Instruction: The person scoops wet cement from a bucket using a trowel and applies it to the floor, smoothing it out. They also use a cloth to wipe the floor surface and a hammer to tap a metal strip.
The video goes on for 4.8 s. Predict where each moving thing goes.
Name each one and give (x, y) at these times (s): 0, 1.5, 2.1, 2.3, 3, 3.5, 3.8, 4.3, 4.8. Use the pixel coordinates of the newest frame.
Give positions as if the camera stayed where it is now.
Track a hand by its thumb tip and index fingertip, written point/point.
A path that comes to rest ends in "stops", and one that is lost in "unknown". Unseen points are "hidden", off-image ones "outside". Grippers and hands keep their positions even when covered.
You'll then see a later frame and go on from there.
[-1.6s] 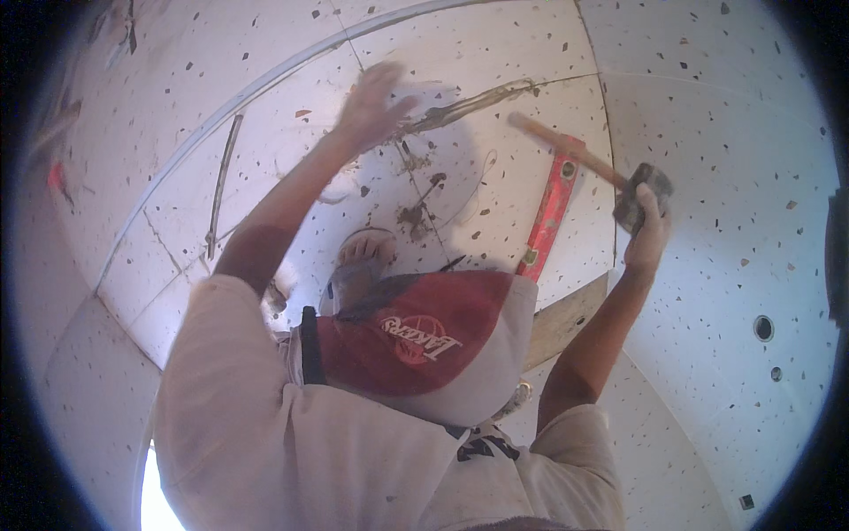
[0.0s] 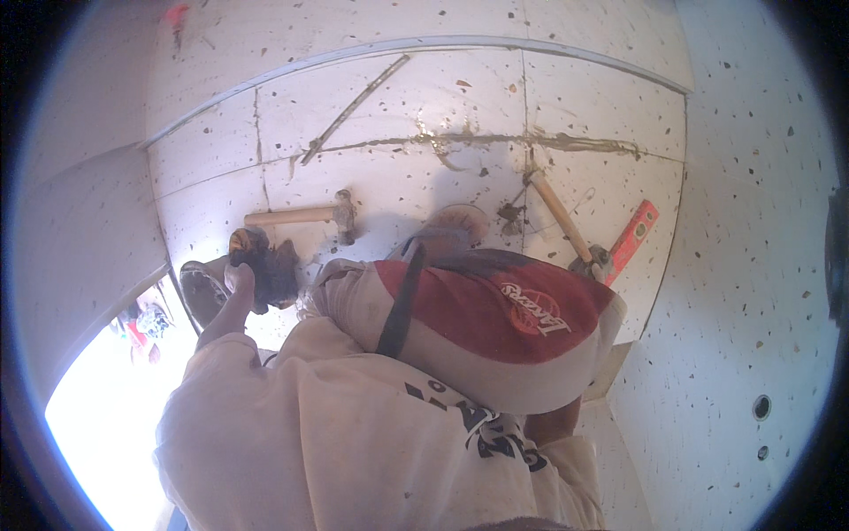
dark and orange cloth: (265, 269) (309, 282) (321, 185) (361, 168) (415, 180) (408, 189) (391, 184) (552, 326) (597, 369)
red spirit level: (626, 247) (626, 247) (626, 247) (626, 247) (591, 292) (606, 325) (593, 376) (568, 393) (593, 379)
long thin metal strip: (353, 106) (348, 112) (436, 189) (452, 200) stops
left hand: (243, 265)/(238, 262) (277, 289)/(289, 274) (273, 195)/(292, 170) (306, 166)/(329, 144) (364, 155)/(389, 137) (342, 157)/(374, 130) (320, 135)/(358, 119) (551, 261)/(559, 217) (613, 342)/(609, 300)
right hand: (591, 265)/(578, 264) (369, 103)/(361, 90) (462, 179)/(461, 170) (516, 178)/(527, 166) (591, 274)/(611, 281) (599, 320)/(614, 324) (590, 367)/(601, 372) (558, 385)/(558, 388) (579, 346)/(584, 335)

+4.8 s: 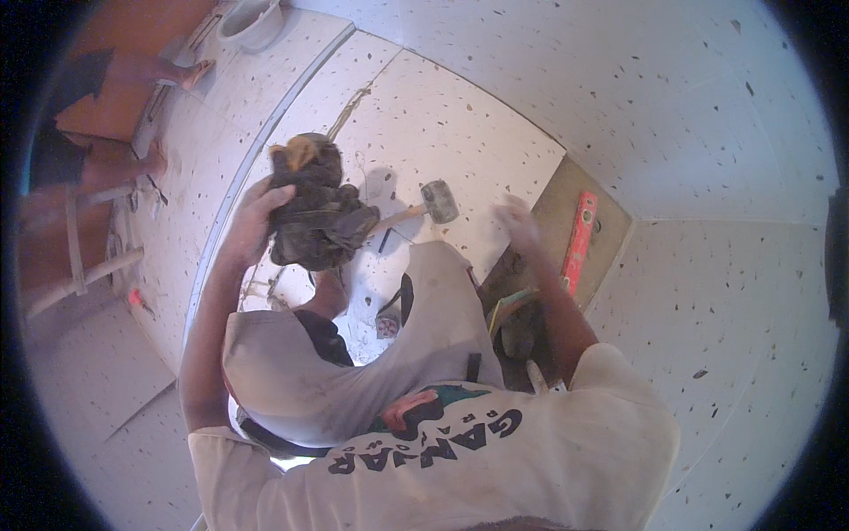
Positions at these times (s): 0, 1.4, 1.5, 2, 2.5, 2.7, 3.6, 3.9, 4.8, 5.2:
dark and orange cloth: (316, 206) (336, 142) (307, 181) (322, 137) (282, 228) (271, 236) (271, 236) (271, 236) (286, 237) (284, 241)
small thin stick: hidden (328, 203) (328, 203) (328, 203) (328, 203) (334, 203) (374, 201) (398, 222) (373, 24) (353, 39)
left hand: (289, 188)/(304, 177) (315, 233)/(323, 232) (314, 230)/(322, 229) (315, 233)/(325, 235) (310, 329)/(316, 328) (298, 316)/(305, 316) (273, 260)/(277, 259) (254, 252)/(258, 252) (294, 246)/(259, 232) (293, 252)/(257, 235)
right hand: (502, 215)/(505, 206) (311, 155)/(320, 143) (287, 195)/(295, 187) (310, 108)/(327, 96) (257, 232)/(254, 211) (277, 212)/(273, 202) (393, 203)/(385, 205) (403, 212)/(401, 206) (382, 48)/(387, 44) (363, 46)/(371, 40)

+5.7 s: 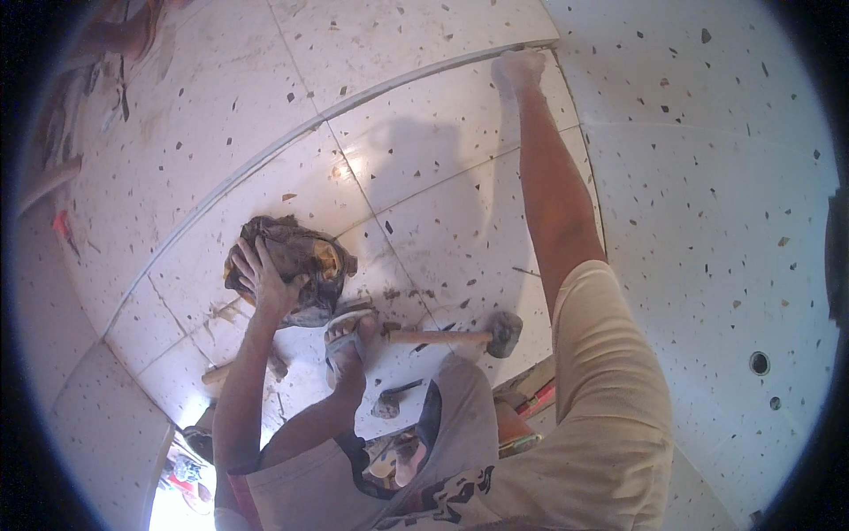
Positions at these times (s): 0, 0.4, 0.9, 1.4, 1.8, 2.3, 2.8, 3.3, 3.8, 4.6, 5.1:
dark and orange cloth: (292, 269) (293, 267) (296, 262) (295, 262) (294, 257) (295, 252) (281, 269) (301, 239) (318, 188) (366, 141) (461, 98)
small thin stick: (505, 60) (463, 64) (342, 106) (297, 135) (251, 245) hidden hidden hidden hidden hidden hidden
left hand: (301, 281)/(255, 236) (305, 275)/(259, 233) (301, 268)/(260, 235) (269, 268)/(259, 249) (272, 280)/(259, 267) (253, 281)/(245, 271) (217, 269)/(234, 246) (237, 283)/(244, 269) (237, 309)/(240, 301) (233, 329)/(234, 324) (240, 341)/(236, 334)
right hand: (506, 55)/(521, 56) (452, 73)/(466, 67) (344, 110)/(372, 95) (301, 124)/(319, 113) (244, 201)/(249, 201) (203, 446)/(165, 414) (293, 297)/(300, 284) (324, 204)/(316, 192) (326, 146)/(328, 124) (390, 97)/(404, 81) (515, 50)/(531, 42)

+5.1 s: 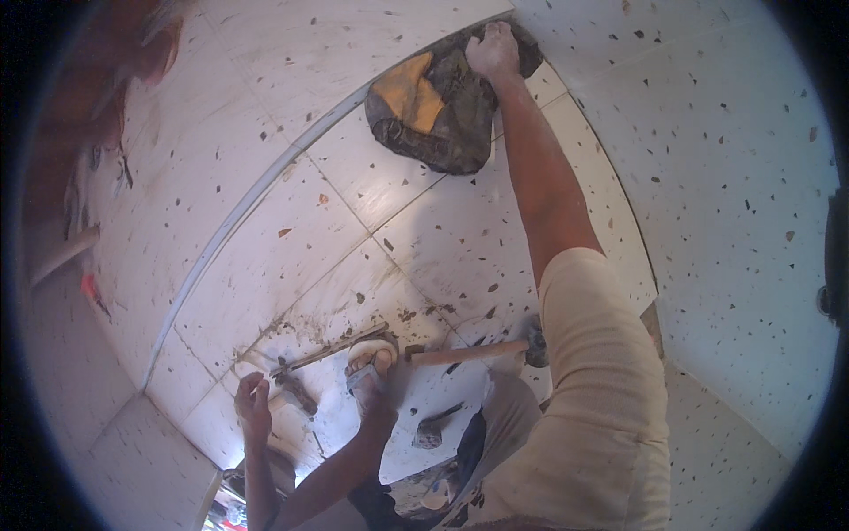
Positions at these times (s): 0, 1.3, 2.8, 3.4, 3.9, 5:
dark and orange cloth: (444, 104) (492, 129) (477, 140) stops
left hand: (263, 383)/(260, 377) (275, 378)/(272, 372) (303, 368)/(300, 362) stops
right hand: (475, 36)/(489, 25) (544, 103)/(556, 91) (525, 55)/(527, 57) (509, 40)/(510, 41) (518, 41)/(522, 42) (516, 40)/(522, 39)

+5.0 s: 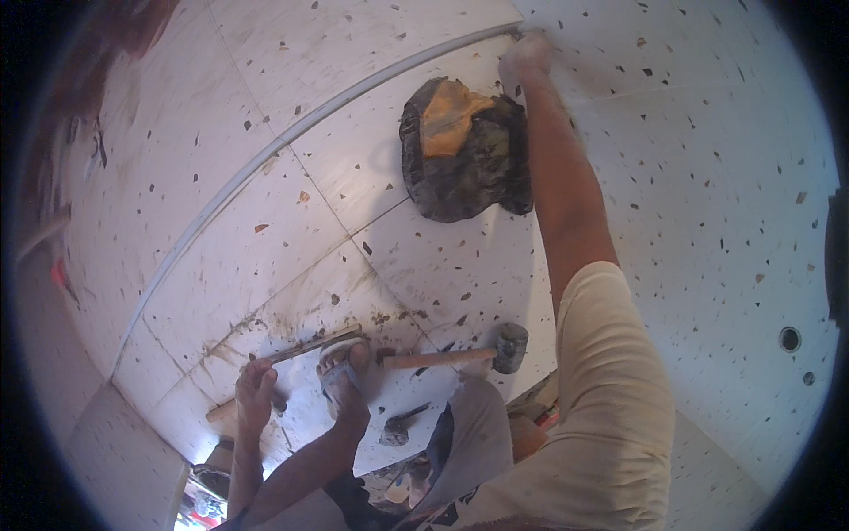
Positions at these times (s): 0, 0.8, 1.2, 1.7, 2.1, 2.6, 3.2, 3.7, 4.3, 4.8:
dark and orange cloth: (467, 149) (465, 155) (435, 164) (435, 164) (435, 164) (435, 164) (434, 164) (437, 179) (434, 197) (434, 197)
left hand: (270, 373)/(269, 366) (275, 374)/(273, 366) (267, 379)/(267, 371) (269, 384)/(267, 375) (270, 380)/(269, 374) (270, 384)/(269, 377) (279, 375)/(275, 366) (296, 364)/(298, 355) (309, 447)/(336, 433) (236, 477)/(236, 468)
right hand: (512, 50)/(517, 50) (397, 94)/(400, 93) (414, 80)/(416, 75) (513, 41)/(525, 39) (509, 51)/(512, 44) (494, 58)/(505, 39) (444, 79)/(446, 77) (420, 129)/(420, 131) (339, 472)/(315, 460) (462, 430)/(468, 403)

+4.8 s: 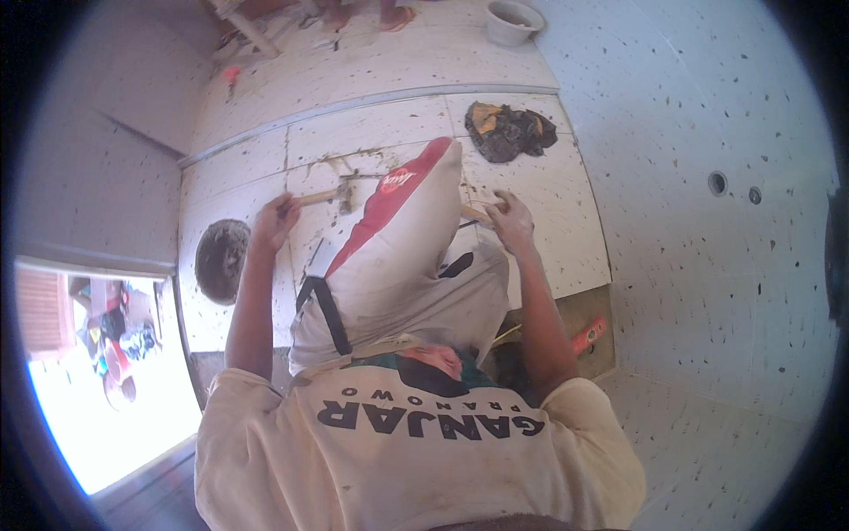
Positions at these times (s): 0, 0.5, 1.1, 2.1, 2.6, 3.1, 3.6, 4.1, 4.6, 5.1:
cement-stained black bucket: (224, 260) (209, 254) (232, 254) (227, 262) (231, 260) (228, 259) (219, 293) (212, 374) (228, 389) hidden
left hand: (284, 198)/(291, 197) (193, 275)/(190, 268) (208, 275)/(211, 276) (215, 252)/(210, 248) (250, 213)/(242, 224) (240, 224)/(246, 232) (166, 293)/(171, 292) (160, 373)/(174, 381) (184, 374)/(192, 383) (220, 295)/(222, 299)
right hand: (488, 207)/(496, 193) (488, 240)/(496, 228) (469, 241)/(476, 228) (445, 233)/(454, 224) (453, 231)/(460, 220) (453, 231)/(462, 219) (487, 200)/(497, 191) (479, 226)/(482, 218) (501, 231)/(499, 219) (505, 230)/(505, 224)

